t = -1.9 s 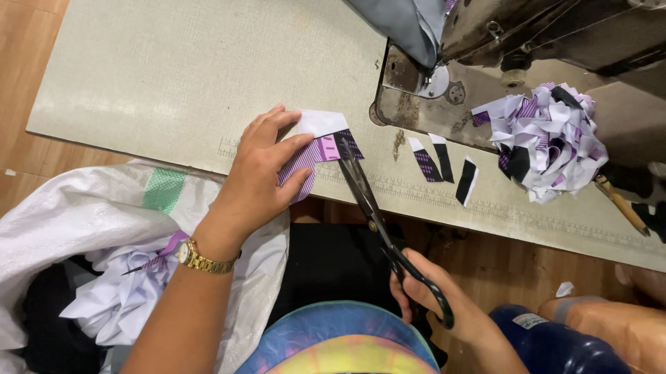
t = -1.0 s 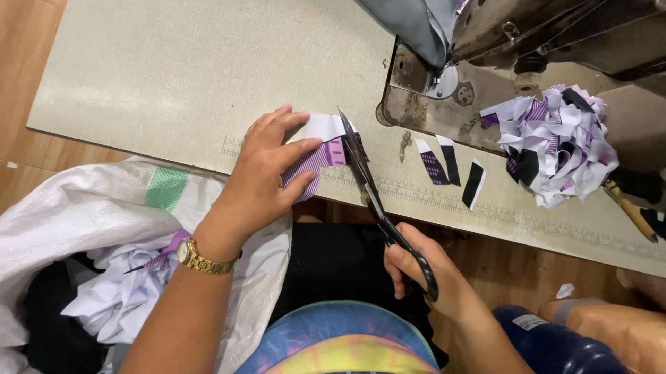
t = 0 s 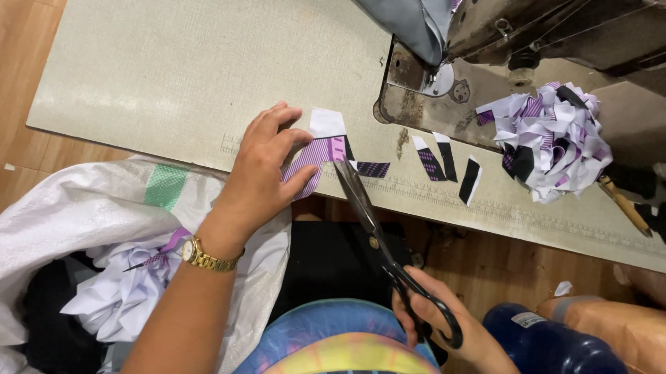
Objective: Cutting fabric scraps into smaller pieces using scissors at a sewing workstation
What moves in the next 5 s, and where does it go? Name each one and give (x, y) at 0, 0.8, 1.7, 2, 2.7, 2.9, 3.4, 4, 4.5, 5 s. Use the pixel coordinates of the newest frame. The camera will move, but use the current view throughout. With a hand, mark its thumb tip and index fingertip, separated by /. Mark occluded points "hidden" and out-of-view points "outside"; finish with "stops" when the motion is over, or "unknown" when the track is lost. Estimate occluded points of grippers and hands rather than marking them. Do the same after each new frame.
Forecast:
large black scissors: (381, 245) (381, 230) (396, 227) (399, 232) (377, 231) (373, 226) (370, 218) (374, 220) (369, 205) (485, 217)
black scrap with white edge: (470, 180) (470, 180) (470, 180) (470, 180) (470, 180) (470, 180) (470, 180) (470, 180) (470, 180) (501, 189)
pink and white scrap with dashes: hidden hidden hidden hidden hidden hidden hidden hidden (353, 143) (485, 148)
left hand: (316, 167)/(310, 142) (315, 168)/(315, 131) (314, 164)/(325, 155) (311, 165)/(322, 135) (320, 175)/(314, 136) (319, 177)/(313, 137) (320, 174)/(314, 142) (324, 176)/(321, 137) (324, 176)/(321, 139) (320, 164)/(308, 159)
right hand: (411, 296)/(396, 306) (393, 285)/(394, 288) (412, 280)/(395, 285) (416, 282)/(399, 288) (402, 281)/(389, 287) (393, 278)/(383, 283) (385, 269)/(391, 280) (390, 265)/(395, 281) (380, 244)/(390, 259) (488, 247)/(490, 263)

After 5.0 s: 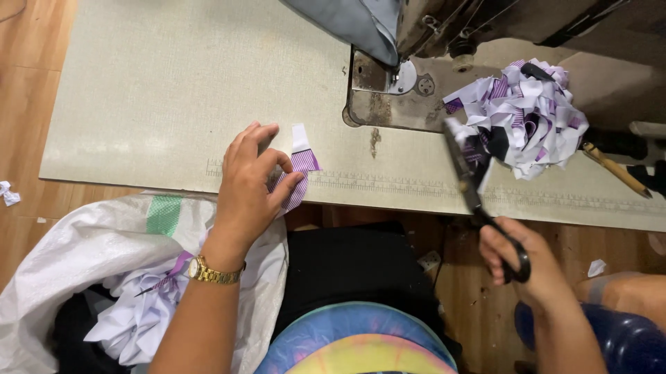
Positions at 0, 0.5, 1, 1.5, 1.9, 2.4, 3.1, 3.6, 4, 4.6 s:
large black scissors: (473, 202) (409, 240) (365, 223) (360, 209) (395, 202) (369, 242) (353, 225) (353, 214) (343, 202) (382, 213)
long purple and white patterned fabric: (300, 168) (303, 159) (306, 161) (302, 165) (304, 165) (303, 153) (292, 147) (298, 153) (303, 156) (302, 158)
white and purple striped scrap: hidden hidden hidden (310, 132) (365, 116) (377, 118) stops
left hand: (300, 173)/(288, 171) (300, 180)/(288, 161) (305, 183)/(291, 167) (302, 183)/(290, 167) (296, 177)/(294, 168) (297, 174)/(296, 151) (291, 166)/(283, 139) (299, 174)/(290, 146) (302, 179)/(296, 153) (297, 172)/(289, 162)
right hand: (481, 231)/(486, 246) (442, 278)/(428, 291) (388, 266)/(393, 278) (378, 249)/(395, 257) (408, 241)/(418, 254) (402, 281)/(396, 291) (377, 269)/(376, 280) (366, 257)/(381, 268) (355, 239)/(368, 253) (401, 254)/(401, 268)

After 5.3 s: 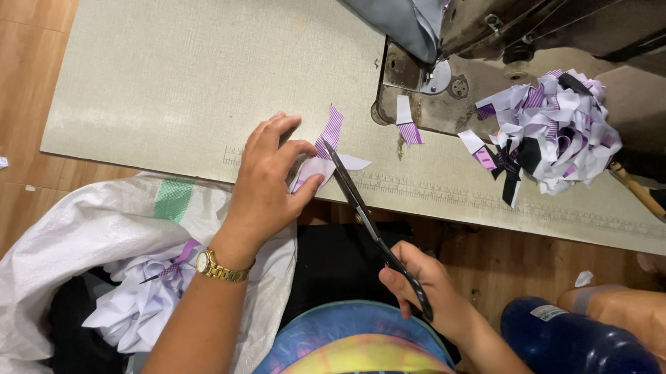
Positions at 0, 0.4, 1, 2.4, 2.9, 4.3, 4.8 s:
large black scissors: (369, 223) (367, 219) (440, 206) (419, 223) (429, 219) (436, 236) (395, 246)
long purple and white patterned fabric: (321, 161) (317, 169) (325, 169) (325, 186) (324, 160) (308, 115) (300, 114)
white and purple striped scrap: (407, 121) (407, 121) (449, 121) hidden hidden hidden hidden
pointed pale lilac fabric sliver: (354, 162) (354, 162) (450, 157) hidden hidden hidden hidden
small purple striped scrap: hidden (331, 124) (436, 115) hidden hidden hidden hidden
left hand: (321, 176)/(313, 154) (320, 177)/(313, 155) (314, 176)/(325, 147) (276, 207)/(277, 181) (238, 140)/(243, 156) (304, 169)/(292, 134) (238, 134)/(217, 121)
right hand: (382, 271)/(393, 280) (382, 262)/(393, 274) (442, 238)/(445, 253) (430, 264)/(441, 277) (435, 263)/(443, 274) (458, 290)/(450, 298) (419, 296)/(420, 306)

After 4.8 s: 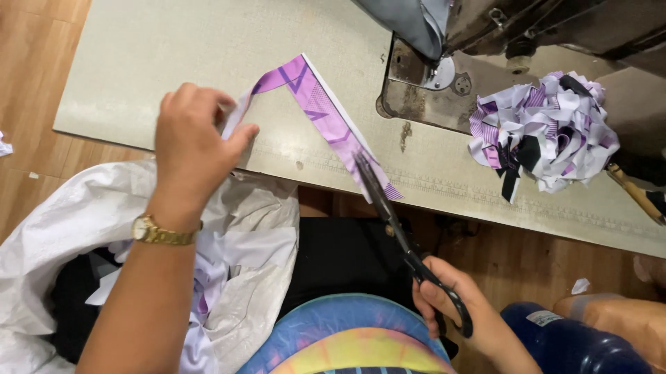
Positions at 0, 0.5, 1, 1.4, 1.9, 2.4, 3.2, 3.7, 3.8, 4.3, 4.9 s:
large black scissors: (399, 235) (417, 230) (353, 205) (347, 186) (353, 179) (356, 236) (344, 218) (480, 229) (511, 231) (472, 231) (446, 243)
long purple and white patterned fabric: (312, 99) (344, 110) (350, 123) (353, 126) (368, 126) (390, 127) (390, 127) (390, 127) (390, 127) (394, 144) (329, 142)
purple scrap with dark line: hidden hidden hidden hidden (301, 146) (286, 141) (307, 130) hidden hidden hidden hidden
small purple scrap: hidden hidden hidden hidden hidden hidden (266, 123) (442, 134) (519, 131) hidden hidden
left hand: (249, 120)/(229, 106) (277, 163)/(275, 146) (290, 197)/(290, 184) (295, 207)/(298, 196) (270, 190)/(276, 177) (239, 171)/(255, 173) (269, 145)/(281, 132) (432, 141)/(439, 137) (493, 137)/(506, 134) (344, 170)/(351, 154) (359, 211)/(364, 175)
right hand: (421, 283)/(422, 294) (442, 278)/(436, 288) (374, 246)/(373, 266) (364, 218)/(353, 241) (375, 210)/(367, 232) (389, 278)/(388, 288) (371, 263)/(383, 275) (495, 273)/(479, 285) (524, 273)/(500, 282) (495, 280)/(476, 291) (465, 289)/(452, 302)

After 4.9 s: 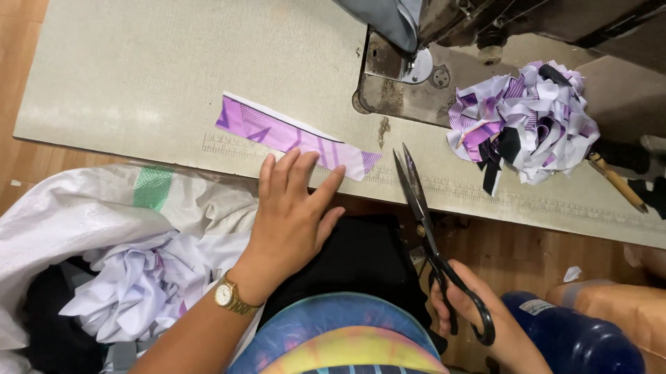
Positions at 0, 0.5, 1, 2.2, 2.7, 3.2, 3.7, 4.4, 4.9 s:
large black scissors: (429, 237) (405, 242) (406, 239) (404, 250) (384, 231) (376, 214) (386, 217) (405, 205) (381, 234)
long purple and white patterned fabric: (297, 138) (298, 131) (299, 129) (286, 127) (280, 122) stops
triangular white scrap with striped corner: hidden hidden hidden (383, 172) (383, 172) (383, 172) (383, 172) (400, 174) (394, 171)
narrow pale pink scrap: hidden hidden hidden hidden hidden hidden (357, 151) (388, 143) (384, 139)
left hand: (339, 208)/(341, 170) (330, 214)/(341, 180) (329, 214)/(342, 179) (328, 219)/(332, 166) (325, 217)/(324, 161) (324, 211)/(325, 159) (322, 208)/(329, 159) (324, 205)/(318, 152) (309, 196)/(302, 145)
right hand: (447, 283)/(436, 296) (425, 292)/(424, 294) (424, 287)/(430, 289) (436, 300)/(428, 304) (404, 282)/(410, 290) (390, 264)/(401, 267) (399, 263)/(416, 269) (422, 257)/(424, 264) (409, 282)/(410, 294)

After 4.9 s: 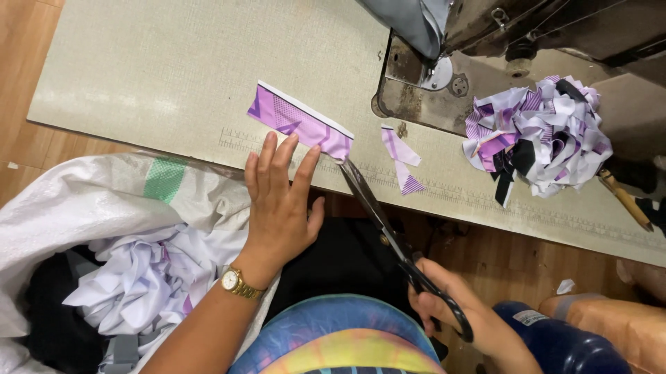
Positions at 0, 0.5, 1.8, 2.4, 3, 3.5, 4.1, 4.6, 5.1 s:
large black scissors: (392, 242) (380, 221) (379, 196) (379, 231) (357, 205) (352, 197) (373, 190) (384, 228) (362, 214)
long purple and white patterned fabric: (300, 122) (299, 121) (288, 118) (288, 117) (287, 115) (285, 115) (286, 116) (295, 119) (294, 117)
pink scrap with white edge: hidden hidden (361, 138) (375, 140) stops
pink scrap with white edge: hidden hidden hidden hidden hidden (317, 129) (355, 127) (376, 124) (376, 124)
left hand: (319, 200)/(318, 149) (313, 198)/(318, 149) (310, 203)/(318, 146) (307, 197)/(306, 141) (308, 196)/(306, 141) (308, 197)/(307, 142) (307, 203)/(308, 142) (297, 193)/(294, 136) (296, 192)/(295, 135)
right hand: (420, 294)/(419, 305) (397, 267)/(400, 277) (385, 234)/(396, 251) (405, 279)/(402, 289) (370, 251)/(385, 259) (362, 239)/(379, 251) (377, 224)/(387, 240) (404, 280)/(404, 289) (376, 260)/(385, 270)

